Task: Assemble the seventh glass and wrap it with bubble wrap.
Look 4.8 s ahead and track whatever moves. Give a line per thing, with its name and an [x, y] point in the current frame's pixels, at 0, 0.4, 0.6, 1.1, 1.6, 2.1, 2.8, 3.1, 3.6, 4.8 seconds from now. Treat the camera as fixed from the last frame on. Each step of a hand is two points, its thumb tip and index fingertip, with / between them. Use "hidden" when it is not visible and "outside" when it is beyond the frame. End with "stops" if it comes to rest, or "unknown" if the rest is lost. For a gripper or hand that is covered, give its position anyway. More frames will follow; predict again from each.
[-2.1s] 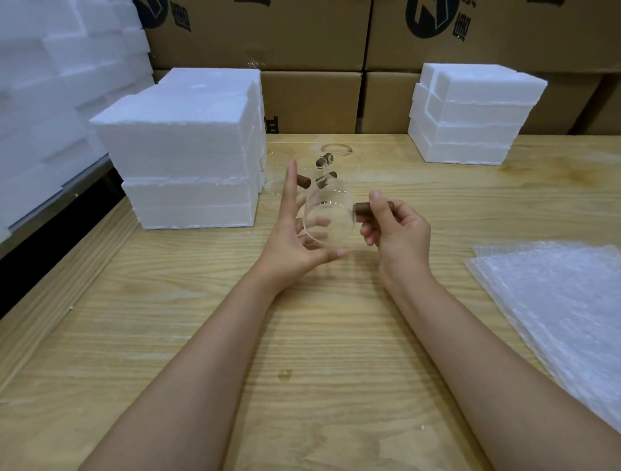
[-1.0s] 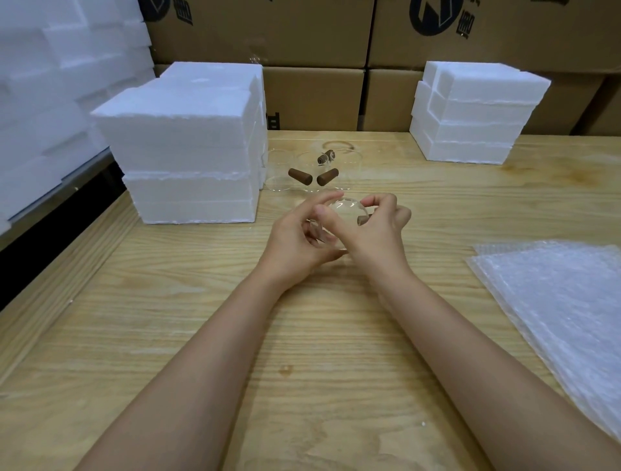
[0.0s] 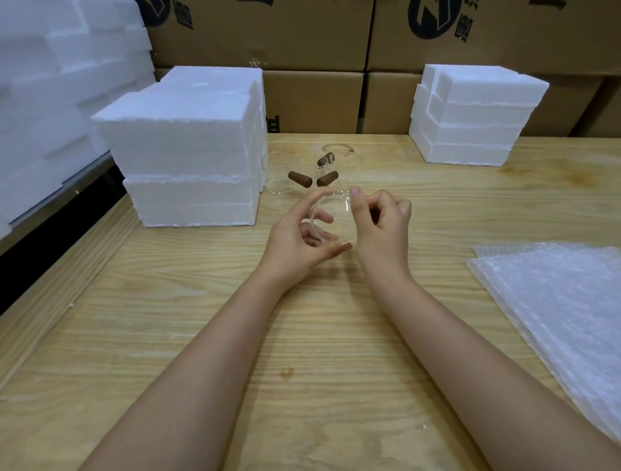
glass cup with wooden handle: [334, 218] [338, 218] [339, 218] [331, 220] [325, 214] [322, 206] [323, 194] [317, 194] [319, 197] [345, 190]
left hand: [351, 245]/[335, 188] [342, 247]/[337, 193] [344, 247]/[339, 193] [357, 246]/[336, 191] [353, 246]/[325, 178] [310, 197]/[322, 199] [298, 185]/[315, 184] [308, 192]/[329, 192] [310, 195]/[315, 187] [318, 207]/[319, 201]
right hand: [349, 191]/[353, 211] [302, 223]/[352, 201] [304, 222]/[353, 204] [368, 192]/[352, 209] [376, 185]/[369, 199] [355, 193]/[367, 184] [326, 204]/[337, 197] [328, 207]/[328, 200] [314, 213]/[343, 199] [360, 191]/[349, 194]

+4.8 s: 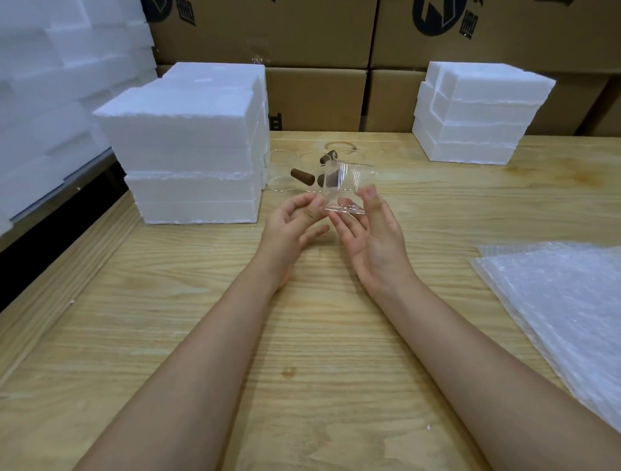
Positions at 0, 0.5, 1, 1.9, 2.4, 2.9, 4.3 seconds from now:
glass cup with wooden handle: [348, 187] [344, 193] [349, 192] [340, 199] [335, 196] [327, 203] [325, 216]
left hand: [321, 205]/[322, 199] [331, 210]/[327, 197] [332, 209]/[331, 193] [337, 223]/[325, 194] [318, 191]/[338, 198] [320, 196]/[328, 208] [314, 194]/[336, 205]
right hand: [363, 188]/[352, 192] [363, 183]/[357, 189] [365, 185]/[340, 189] [352, 194]/[356, 195] [361, 188]/[329, 196] [366, 185]/[372, 178] [332, 203]/[334, 191]

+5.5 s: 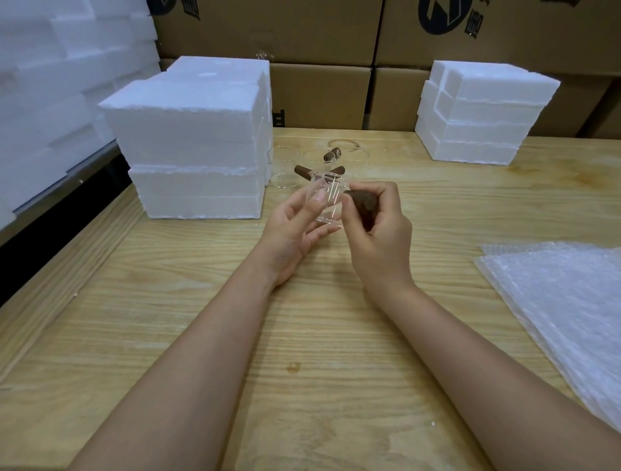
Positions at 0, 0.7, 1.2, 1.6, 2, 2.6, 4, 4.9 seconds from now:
glass cup with wooden handle: [330, 200] [329, 203] [328, 207] [325, 218] [323, 216] [329, 202] [336, 206] [341, 202]
left hand: [329, 196]/[328, 185] [350, 232]/[321, 182] [337, 210]/[325, 191] [311, 198]/[337, 200] [316, 200]/[331, 194] [326, 210]/[311, 175] [350, 234]/[323, 183] [362, 232]/[329, 187]
right hand: [343, 198]/[351, 189] [366, 189]/[368, 203] [339, 190]/[351, 182] [324, 198]/[332, 171] [318, 205]/[317, 182] [337, 199]/[350, 180] [367, 207]/[364, 206] [382, 187]/[368, 206]

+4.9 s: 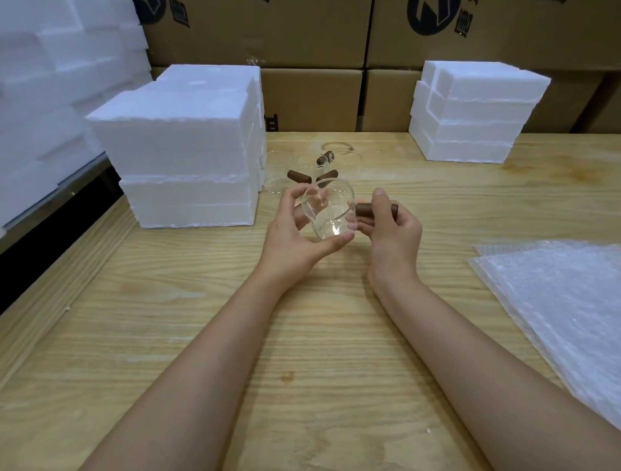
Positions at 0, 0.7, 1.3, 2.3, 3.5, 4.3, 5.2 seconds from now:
glass cup with wooden handle: [330, 209] [332, 214] [322, 247] [332, 266] [332, 266] [345, 266] [360, 223]
bubble wrap pouch: [562, 310] [562, 310] [562, 310] hidden [344, 214] [353, 218] [370, 226]
left hand: [354, 237]/[320, 192] [350, 235]/[314, 187] [347, 261]/[311, 217] [320, 218]/[330, 242] [316, 223]/[319, 224] [306, 225]/[318, 191] [349, 206]/[375, 204]
right hand: [373, 191]/[360, 210] [370, 201]/[363, 208] [358, 216]/[360, 237] unknown

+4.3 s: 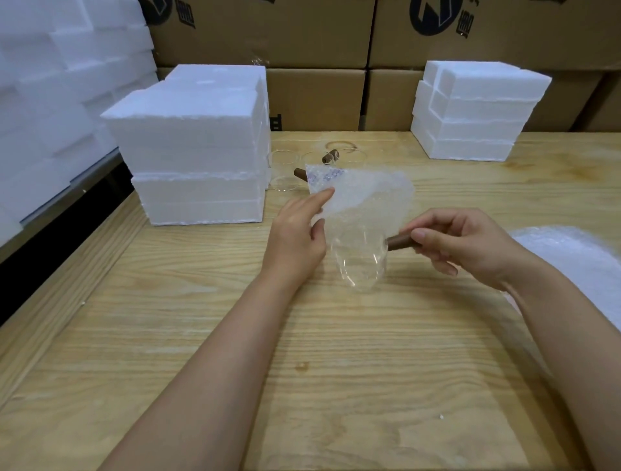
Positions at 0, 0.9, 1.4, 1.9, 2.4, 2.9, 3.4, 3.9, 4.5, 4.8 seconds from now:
glass cup with wooden handle: [360, 257] [374, 215] [387, 205] [345, 202] [306, 193] [316, 201] [341, 204] [342, 219] [349, 236] [352, 236]
bubble wrap pouch: [364, 212] [384, 218] [391, 205] [379, 199] [336, 176] [359, 173] [372, 162] [369, 172] [362, 204] [356, 223]
left hand: [315, 221]/[327, 188] [360, 200]/[386, 199] [338, 227]/[298, 180] [364, 229]/[342, 199] [345, 189]/[330, 179] [339, 186]/[337, 182] [347, 203]/[323, 189] [325, 180]/[346, 192] [340, 224]/[358, 206] [352, 232]/[363, 211]
right hand: [413, 236]/[401, 238] [409, 200]/[408, 193] [440, 187]/[432, 186] [398, 208]/[391, 201] [347, 242]/[360, 189] [401, 189]/[437, 166] [380, 184]/[390, 186] [379, 180]/[389, 189] [356, 196]/[374, 216] [344, 221]/[347, 202]

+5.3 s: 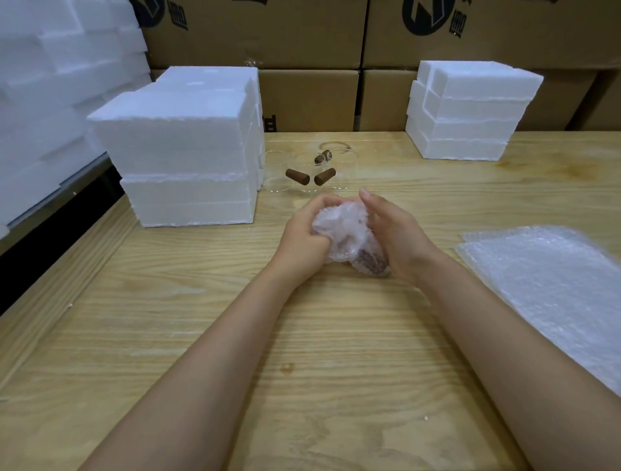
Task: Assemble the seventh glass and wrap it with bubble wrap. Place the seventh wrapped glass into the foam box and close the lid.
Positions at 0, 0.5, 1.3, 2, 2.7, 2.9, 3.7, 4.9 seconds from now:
glass cup with wooden handle: [340, 236] [348, 237] [340, 230] [327, 220] [322, 220] [336, 222] stops
bubble wrap pouch: [345, 234] [348, 235] [341, 227] [335, 218] [327, 221] [342, 222] stops
white foam box with lid: [484, 96] [484, 96] [484, 96] [484, 96] [484, 96] [484, 96] [484, 90] [448, 167]
left hand: [323, 237]/[347, 207] [355, 240]/[360, 208] [323, 227]/[344, 195] [347, 224]/[325, 188] [346, 244]/[306, 168] [372, 187]/[360, 145] [440, 127]/[428, 90] [388, 136]/[376, 170]
right hand: [347, 198]/[330, 211] [349, 220]/[345, 198] [335, 224]/[346, 220] [368, 199]/[368, 204] [365, 207]/[365, 193] [429, 158]/[430, 148] [551, 72]/[550, 88] [530, 125]/[512, 159]

